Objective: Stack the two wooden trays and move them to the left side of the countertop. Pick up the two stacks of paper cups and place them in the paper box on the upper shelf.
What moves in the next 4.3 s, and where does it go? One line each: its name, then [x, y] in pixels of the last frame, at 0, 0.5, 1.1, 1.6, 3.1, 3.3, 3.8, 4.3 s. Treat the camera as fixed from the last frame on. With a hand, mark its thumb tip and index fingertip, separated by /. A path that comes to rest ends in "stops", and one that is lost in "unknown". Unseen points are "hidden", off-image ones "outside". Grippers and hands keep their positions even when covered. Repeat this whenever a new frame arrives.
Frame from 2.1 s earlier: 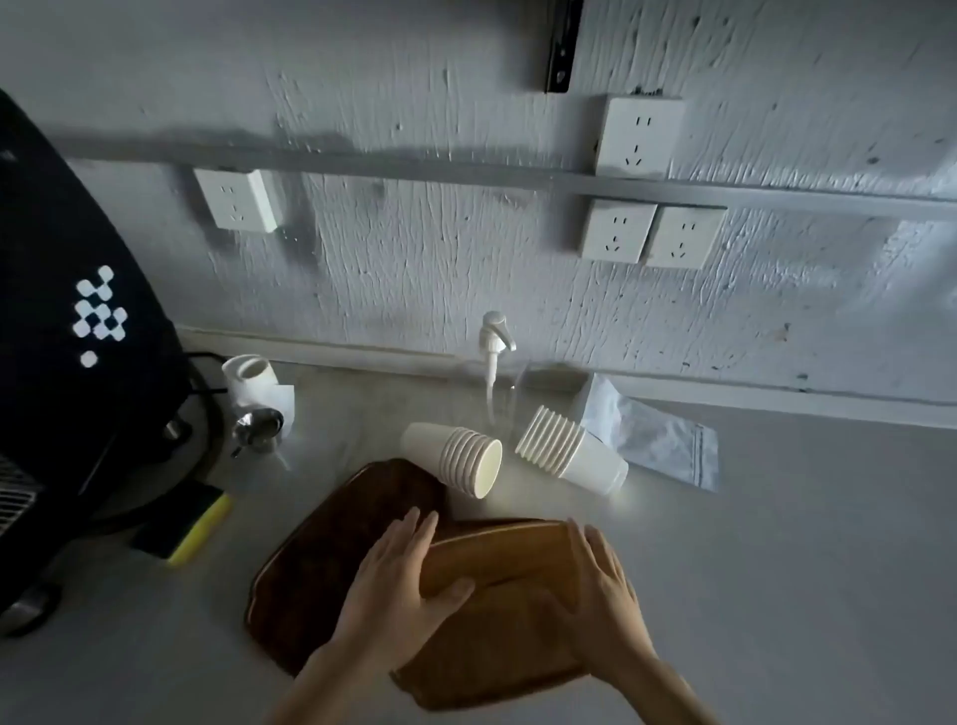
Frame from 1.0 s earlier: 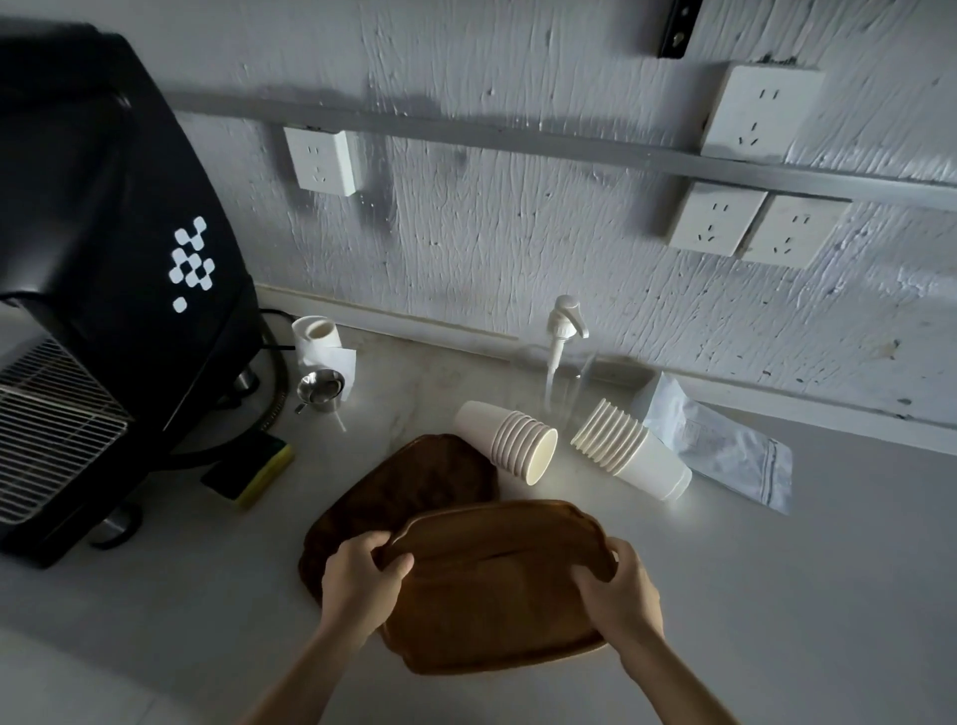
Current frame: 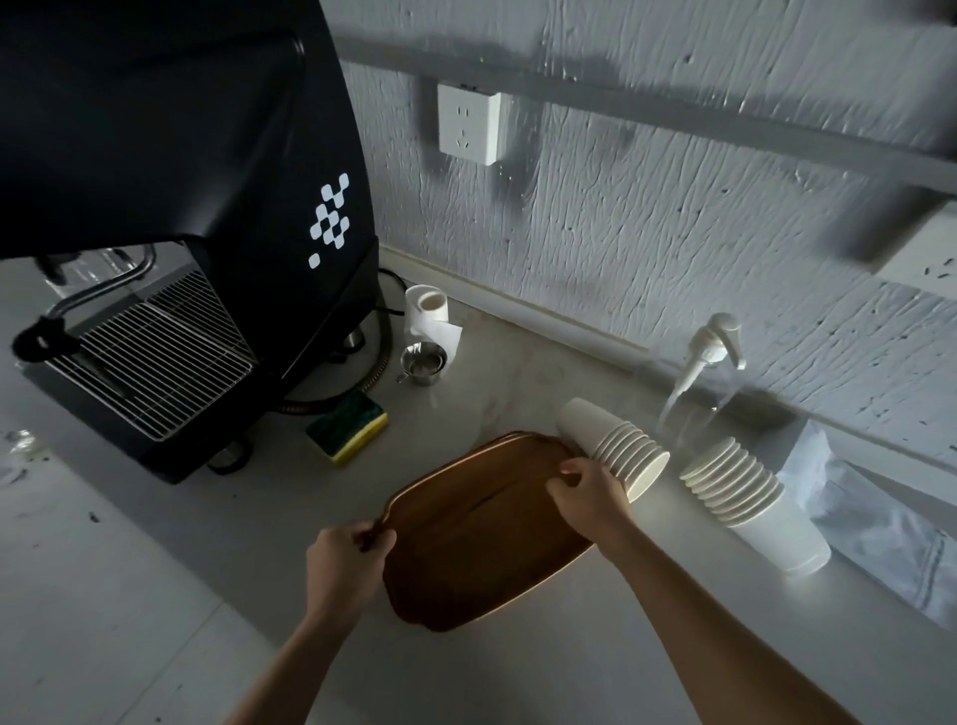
light brown wooden tray: [486, 531] [490, 522] [488, 523] [447, 486] [417, 468] stops
dark brown wooden tray: [501, 439] [495, 480] [487, 528] [448, 493] [430, 485] stops
shorter stack of white paper cups: [615, 445] [615, 445] [615, 445] [615, 445] [615, 445] [615, 446] [629, 453] [827, 502]
taller stack of white paper cups: [755, 505] [755, 505] [755, 505] [755, 505] [755, 505] [741, 491] [757, 500] outside
left hand: [391, 534]/[397, 537] [395, 525]/[390, 525] [390, 510]/[386, 491] [362, 518]/[369, 516] [572, 458]/[631, 422] [581, 460]/[643, 429] [593, 473]/[657, 437] [803, 555]/[842, 469]
right hand: [551, 479]/[557, 464] [570, 494]/[582, 464] [535, 591]/[522, 568] [506, 524]/[503, 503] [727, 534]/[769, 452] [743, 533]/[755, 443] [776, 546]/[776, 456] outside

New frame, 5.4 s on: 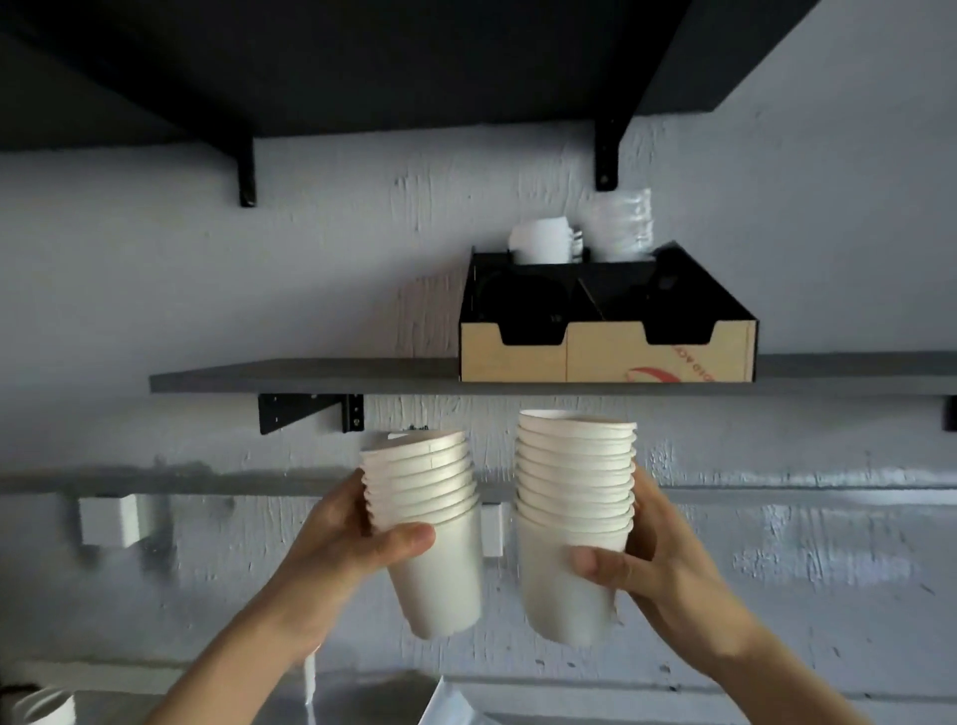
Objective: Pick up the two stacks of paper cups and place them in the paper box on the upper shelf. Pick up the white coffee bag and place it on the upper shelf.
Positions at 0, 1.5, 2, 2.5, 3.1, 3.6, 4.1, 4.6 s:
shorter stack of white paper cups: [428, 531] [537, 266] [528, 285] stops
taller stack of white paper cups: [574, 523] [667, 258] [664, 274] [669, 264] stops
left hand: [433, 538]/[428, 470] [582, 260]/[514, 196] [563, 282]/[501, 227] [560, 352]/[525, 263] [505, 580]/[482, 500] [442, 724]/[430, 647] outside outside
right hand: [569, 556]/[571, 456] [631, 270]/[716, 202] [620, 287]/[716, 189] [598, 363]/[650, 250] [568, 626]/[595, 527] outside/[565, 637] outside outside

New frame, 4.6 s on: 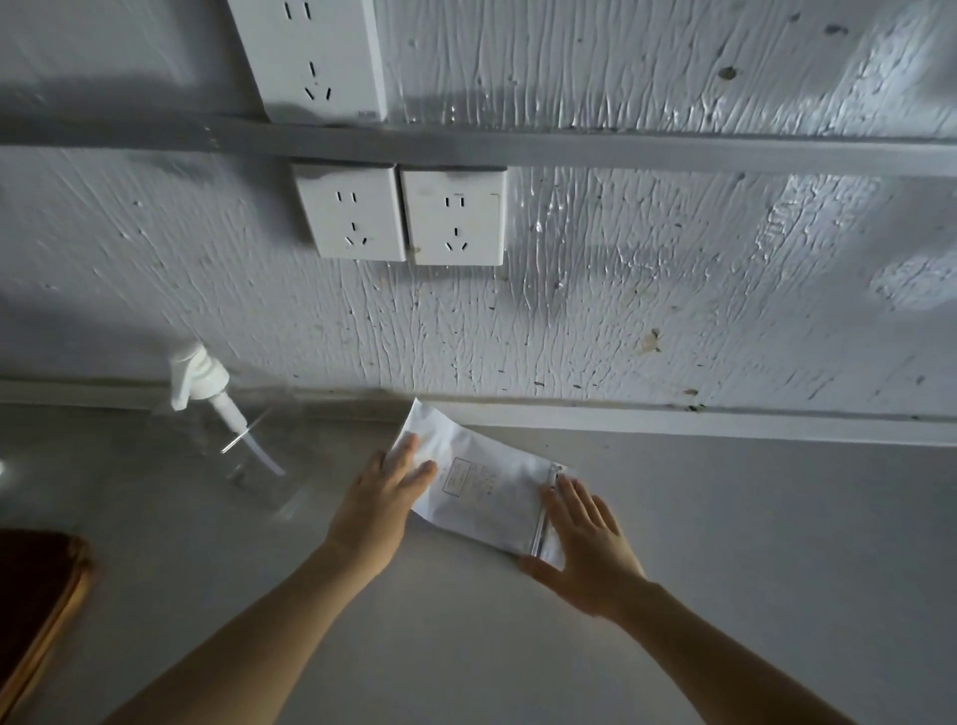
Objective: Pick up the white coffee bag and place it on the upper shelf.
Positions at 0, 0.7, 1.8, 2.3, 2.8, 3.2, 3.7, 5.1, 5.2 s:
white coffee bag with black label: [481, 486] [454, 500] [306, 269] outside hidden hidden outside outside outside
left hand: [379, 523]/[419, 480] [349, 495]/[384, 489] [264, 561]/[249, 445] unknown
right hand: [518, 553]/[547, 477] [540, 520]/[541, 485] [284, 496]/[306, 445] unknown

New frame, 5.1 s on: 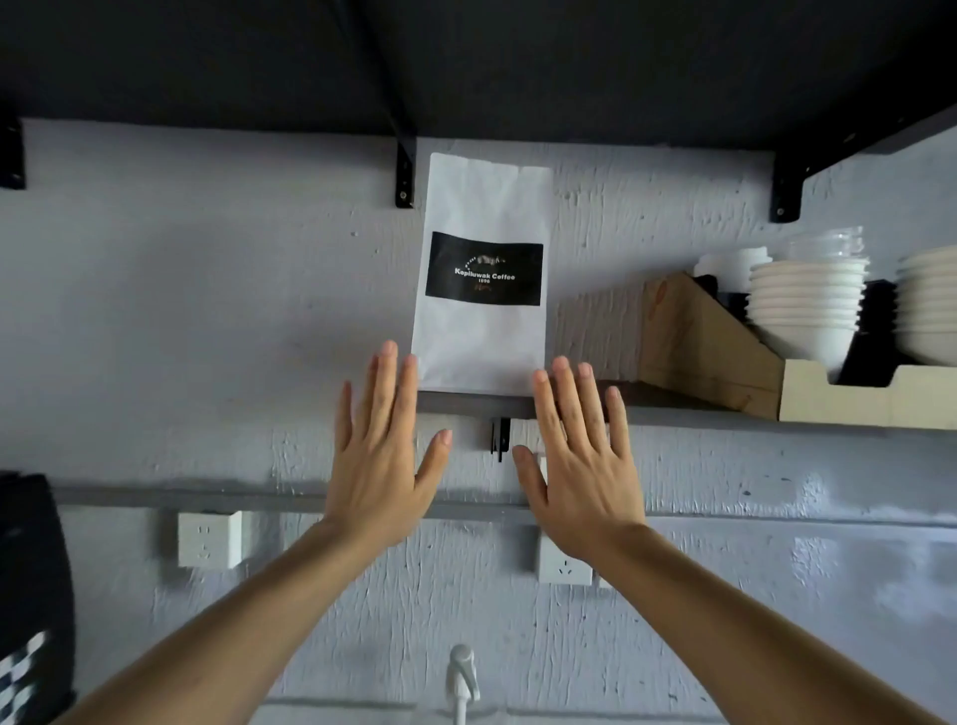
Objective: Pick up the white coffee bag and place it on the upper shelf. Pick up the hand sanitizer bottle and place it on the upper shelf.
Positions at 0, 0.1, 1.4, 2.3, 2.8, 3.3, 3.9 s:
clear pump sanitizer bottle: [462, 709] [462, 709] [462, 709] [467, 714] [528, 659] [582, 584] [662, 343]
left hand: [444, 427]/[403, 358] [447, 482]/[419, 411] [461, 724]/[432, 655] [490, 696]/[455, 636] [528, 654]/[492, 552] [584, 586]/[528, 475] [668, 318]/[578, 257]
right hand: [524, 440]/[548, 370] [525, 482]/[542, 412] outside/[486, 660] outside/[486, 628] [522, 668]/[552, 548] [605, 539]/[625, 458] [675, 452]/[734, 341]

